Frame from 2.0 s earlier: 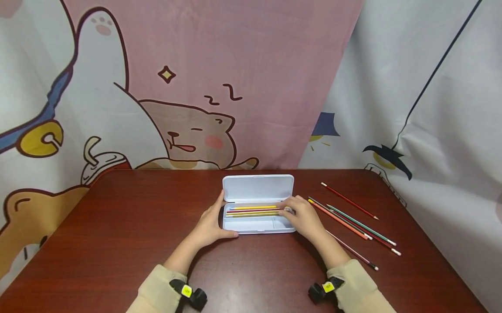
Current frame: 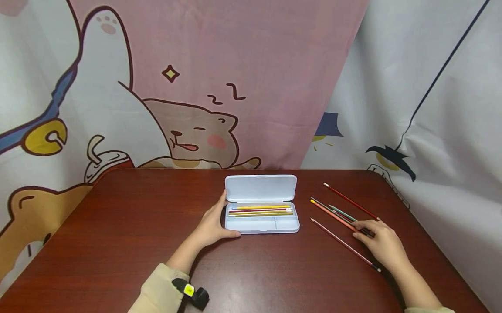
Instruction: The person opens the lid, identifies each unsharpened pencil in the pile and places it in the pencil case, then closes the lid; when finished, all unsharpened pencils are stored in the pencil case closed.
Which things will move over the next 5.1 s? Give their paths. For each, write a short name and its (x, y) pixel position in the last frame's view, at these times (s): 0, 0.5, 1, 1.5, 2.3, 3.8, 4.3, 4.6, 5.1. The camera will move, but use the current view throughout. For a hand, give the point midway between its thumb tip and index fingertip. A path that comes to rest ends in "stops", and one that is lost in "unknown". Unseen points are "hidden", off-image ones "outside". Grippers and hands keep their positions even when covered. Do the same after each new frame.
orange pencil with yellow end: (340, 219) (340, 221) (339, 220) (328, 217) (283, 211) (260, 215) stops
right hand: (360, 230) (359, 232) (361, 230) (351, 225) (309, 215) (280, 214) (290, 211) (306, 214) (337, 223)

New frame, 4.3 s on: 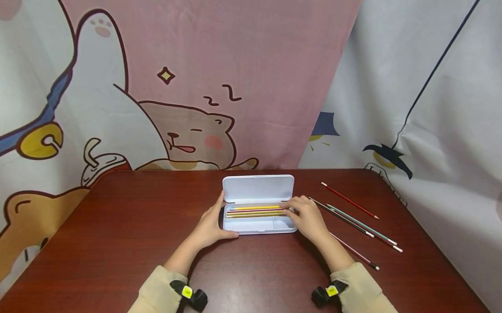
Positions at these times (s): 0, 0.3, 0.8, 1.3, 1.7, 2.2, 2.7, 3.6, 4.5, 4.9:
black and white striped pencil: (341, 217) (341, 217) (341, 217) (341, 217) (341, 216) (341, 219) (337, 215) (294, 211) (265, 210) (261, 212)
right hand: (287, 211) (304, 213) (335, 222) (356, 227) (362, 228) (362, 231) (363, 226) (318, 216) (289, 211) (285, 212)

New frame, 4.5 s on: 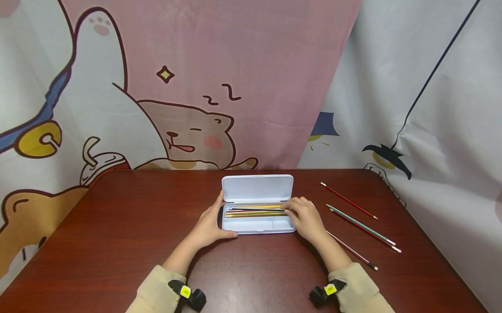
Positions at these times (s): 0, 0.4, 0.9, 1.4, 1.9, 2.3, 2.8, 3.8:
right hand: (288, 211) (284, 212) (283, 213) (281, 213) (282, 200) (286, 184) (284, 178) (288, 200)

